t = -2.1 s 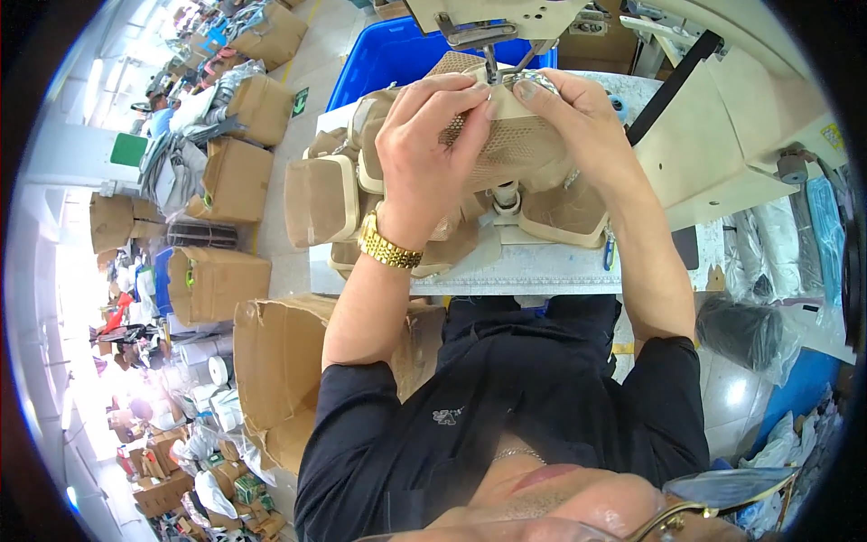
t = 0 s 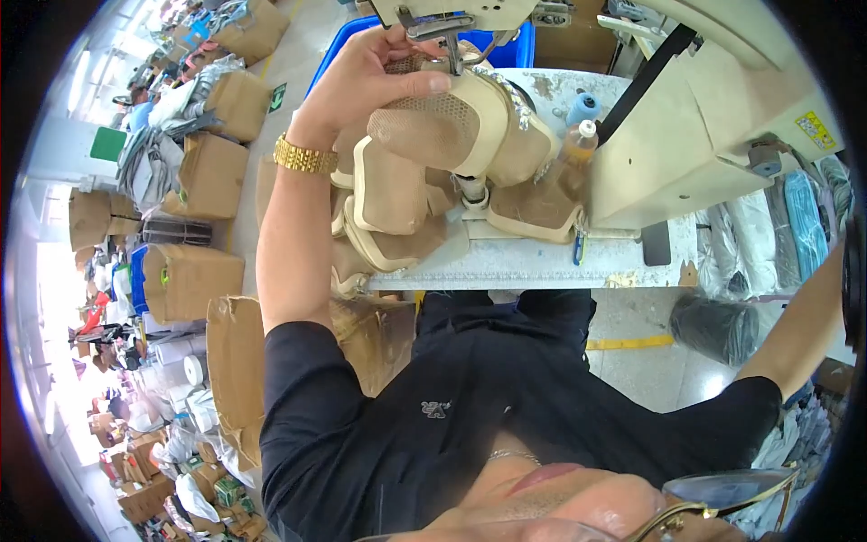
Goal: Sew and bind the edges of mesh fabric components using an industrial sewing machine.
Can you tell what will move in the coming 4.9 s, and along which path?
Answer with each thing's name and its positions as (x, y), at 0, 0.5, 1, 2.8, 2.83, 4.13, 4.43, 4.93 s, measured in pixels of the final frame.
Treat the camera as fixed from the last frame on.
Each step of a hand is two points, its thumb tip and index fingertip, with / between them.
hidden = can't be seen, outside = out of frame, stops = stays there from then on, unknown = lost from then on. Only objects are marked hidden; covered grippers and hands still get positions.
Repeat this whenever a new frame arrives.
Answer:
tan mesh pouch with cream trim: (454, 122) (456, 120) (459, 98) (463, 93) (462, 93) (429, 127) (419, 134) (417, 134)
left hand: (449, 78)/(433, 59) (446, 82)/(446, 44) (453, 97)/(441, 77) (462, 84)/(454, 62) (461, 83)/(454, 62) (460, 76)/(438, 61) (451, 93)/(451, 74) (460, 91)/(456, 62)

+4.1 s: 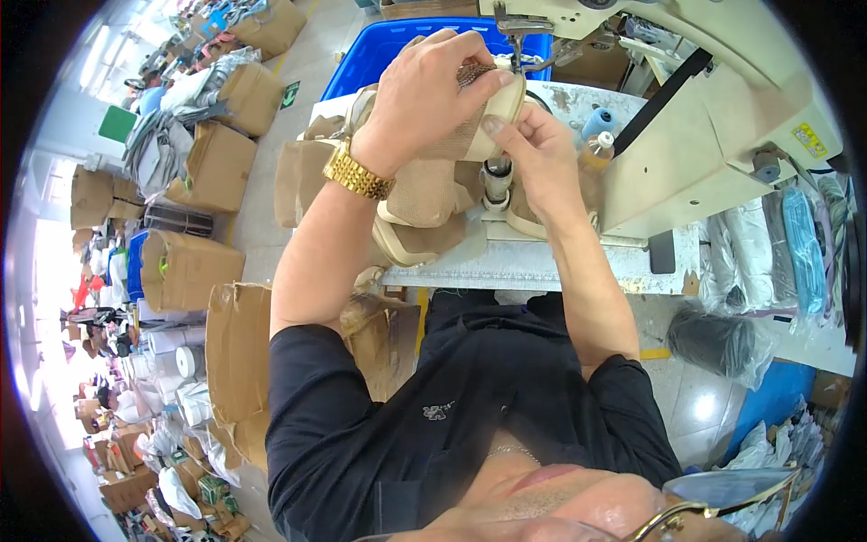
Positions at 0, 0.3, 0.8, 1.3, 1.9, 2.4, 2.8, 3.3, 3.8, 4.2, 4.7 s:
tan mesh pouch with cream trim: (467, 122) (460, 127) (457, 126) (451, 125) (445, 100) (456, 100) (462, 105) (465, 116) (460, 130) (467, 155) (491, 164)
left hand: (501, 78)/(480, 61) (494, 91)/(494, 74) (502, 90)/(500, 63) (507, 117)/(503, 73) (505, 124)/(506, 83) (504, 116)/(500, 67) (506, 107)/(501, 61) (504, 96)/(495, 54) (501, 80)/(498, 53) (499, 73)/(498, 55) (500, 102)/(483, 48)
right hand: (488, 120)/(490, 124) (490, 129)/(490, 106) (500, 138)/(492, 114) (512, 142)/(508, 102) (510, 129)/(505, 96) (525, 112)/(507, 95) (525, 109)/(509, 94) (517, 105)/(513, 89) (506, 100)/(528, 75) (511, 96)/(525, 69) (520, 96)/(524, 80)

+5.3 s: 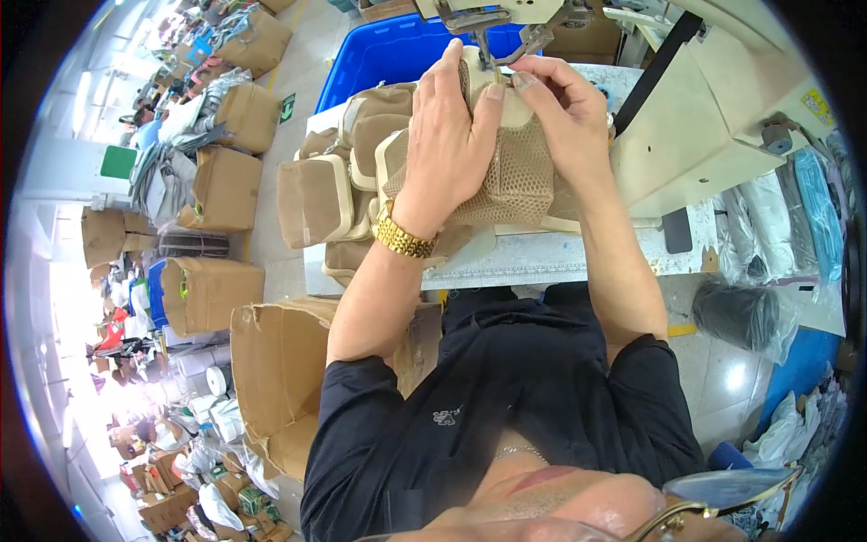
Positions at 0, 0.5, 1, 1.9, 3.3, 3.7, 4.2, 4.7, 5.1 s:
tan mesh pouch with cream trim: (501, 156) (506, 142) (511, 135) (531, 236) hidden (340, 159) (532, 275) (542, 275) (511, 279)
left hand: (494, 96)/(450, 46) (506, 88)/(459, 41) (518, 76)/(485, 36) (534, 180)/(519, 183) (505, 5)/outside (440, 117)/(432, 118) (507, 295)/(504, 277) (516, 307)/(521, 300) (503, 282)/(511, 281)
right hand: (516, 82)/(509, 69) (590, 93)/(577, 49) unknown

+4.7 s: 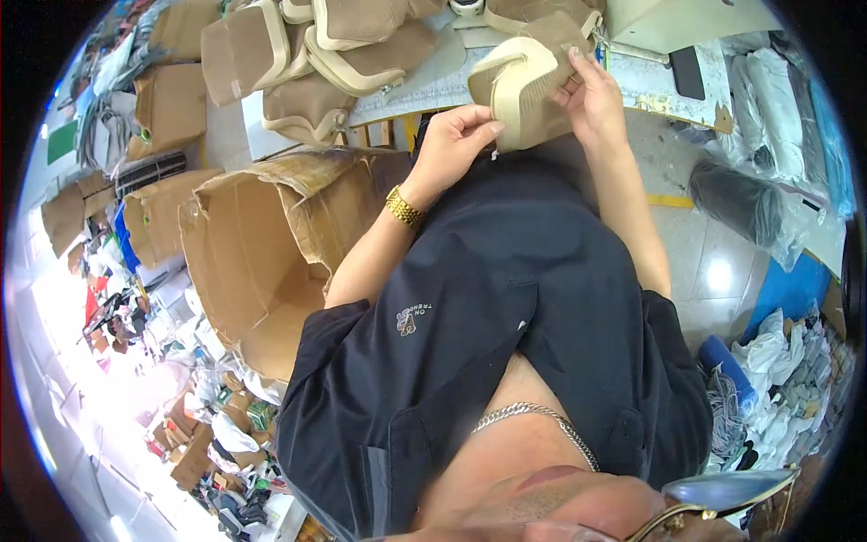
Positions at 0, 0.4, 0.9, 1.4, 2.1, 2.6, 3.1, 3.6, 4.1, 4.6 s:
tan mesh pouch with cream trim: (528, 88) (488, 90) (414, 48) hidden hidden hidden hidden hidden hidden hidden
tan mesh pouch with cream trim: (363, 20) (363, 20) (363, 20) (363, 20) (363, 20) outside (405, 21) (397, 19) (433, 50) (458, 70)
left hand: (497, 124)/(503, 117) (477, 92)/(489, 94) (357, 42)/(361, 33) outside (328, 48)/(320, 47) (351, 17)/(345, 22) (376, 62)/(386, 60) (437, 72)/(423, 52) (410, 97)/(416, 60) (426, 128)/(432, 79)
right hand: (569, 54)/(560, 52) (503, 98)/(501, 86) (541, 90)/(535, 85) (567, 109)/(564, 102) (597, 95)/(606, 82) (582, 116)/(583, 105) (510, 77)/(522, 35) (471, 73)/(465, 33) (482, 74)/(481, 10) (496, 75)/(488, 35)

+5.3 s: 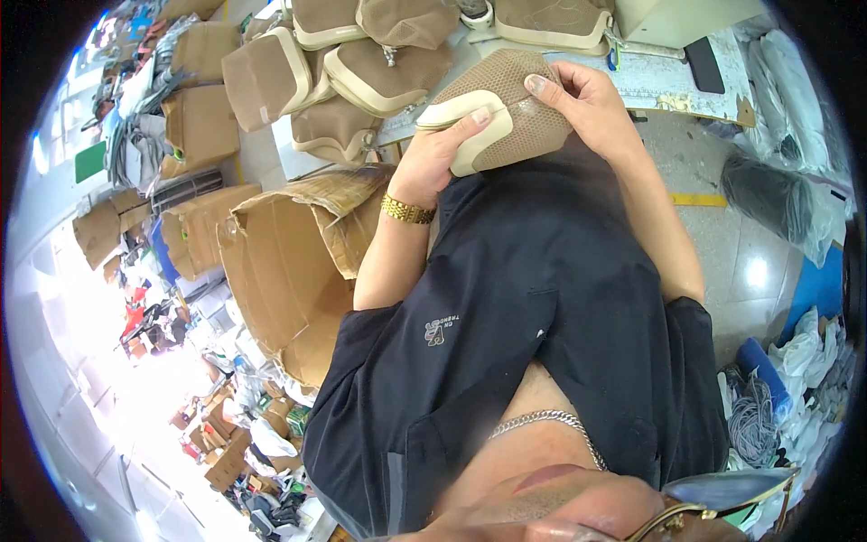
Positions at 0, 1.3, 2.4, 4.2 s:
tan mesh pouch with cream trim: (499, 112) (488, 41) outside outside
left hand: (483, 112)/(492, 99) (450, 50)/(435, 13) outside outside
right hand: (525, 82)/(524, 87) outside outside unknown

